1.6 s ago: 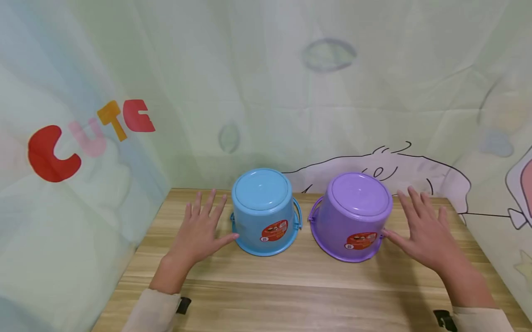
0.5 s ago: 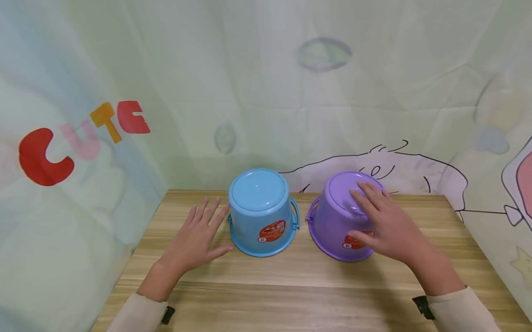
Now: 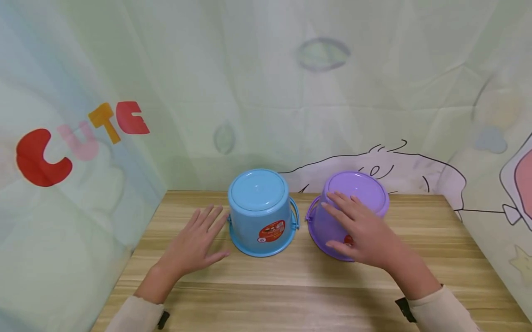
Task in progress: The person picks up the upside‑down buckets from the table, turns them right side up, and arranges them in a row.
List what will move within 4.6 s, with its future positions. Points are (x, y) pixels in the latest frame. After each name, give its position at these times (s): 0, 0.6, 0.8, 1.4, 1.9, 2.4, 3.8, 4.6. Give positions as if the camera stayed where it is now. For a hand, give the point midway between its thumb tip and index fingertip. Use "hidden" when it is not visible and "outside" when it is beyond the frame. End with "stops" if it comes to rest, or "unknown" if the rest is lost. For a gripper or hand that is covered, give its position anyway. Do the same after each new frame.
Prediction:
left hand: (219, 232) (221, 240) (222, 241) (223, 242) stops
right hand: (313, 223) (289, 240) (286, 243) (279, 247) (276, 248) (276, 249) (275, 245) (277, 249)

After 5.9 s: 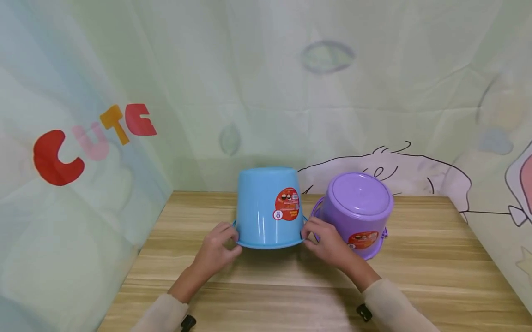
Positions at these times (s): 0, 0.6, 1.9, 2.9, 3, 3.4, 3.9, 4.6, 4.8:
blue plastic bucket: (269, 209) (272, 198) (269, 215) (271, 205) (271, 205) (272, 206) stops
left hand: (228, 242) (228, 230) (225, 196) (233, 174) (233, 173) (236, 173) (236, 175) stops
right hand: (294, 238) (296, 231) (294, 203) (294, 175) (293, 174) (293, 174) (291, 176) (286, 181) (284, 183)

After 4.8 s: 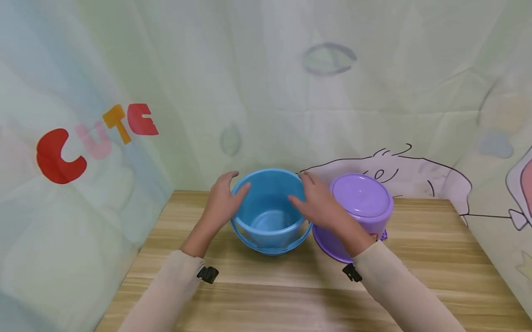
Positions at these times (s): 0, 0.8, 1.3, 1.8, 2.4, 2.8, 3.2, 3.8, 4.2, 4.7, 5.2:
blue plastic bucket: (271, 210) (271, 211) (272, 209) (271, 201) (271, 196) stops
left hand: (235, 178) (230, 200) (231, 198) (232, 191) (231, 186) (231, 184) (228, 181) (236, 177) (251, 183) (276, 204) (297, 231)
right hand: (284, 184) (292, 203) (291, 200) (290, 191) (290, 186) (290, 184) (291, 180) (309, 180) (333, 188) (367, 209) (386, 229)

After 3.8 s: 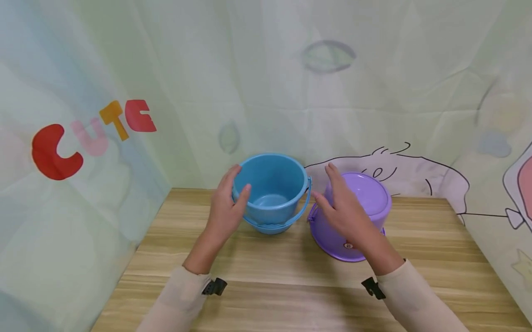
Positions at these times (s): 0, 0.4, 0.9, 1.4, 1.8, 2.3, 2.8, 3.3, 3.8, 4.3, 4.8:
left hand: (236, 175) (251, 181) (277, 202) (297, 229) (307, 243) (310, 250) (309, 246) stops
right hand: (309, 178) (333, 186) (368, 208) (385, 228) (378, 236) (372, 246) (367, 250) (364, 249) stops

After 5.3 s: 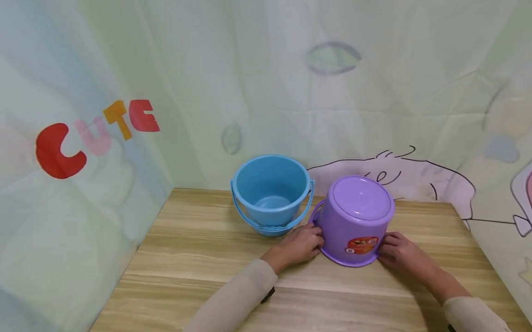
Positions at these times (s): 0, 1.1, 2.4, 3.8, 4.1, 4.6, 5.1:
purple plastic bucket: (355, 221) (358, 218) (358, 216) (367, 197) (368, 200) (366, 198) (370, 203)
left hand: (309, 248) (310, 243) (307, 240) (318, 223) (317, 218) (315, 207) (317, 197)
right hand: (365, 252) (375, 254) (382, 251) (402, 233) (405, 228) (406, 217) (406, 199)

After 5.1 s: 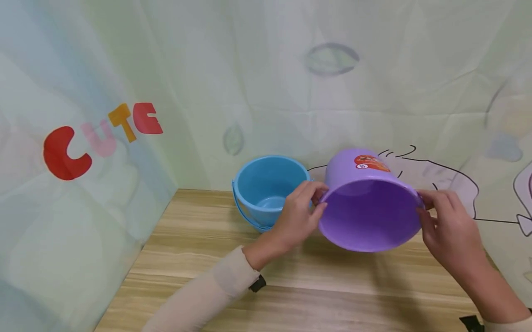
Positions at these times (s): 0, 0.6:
left hand: (316, 197) (318, 185)

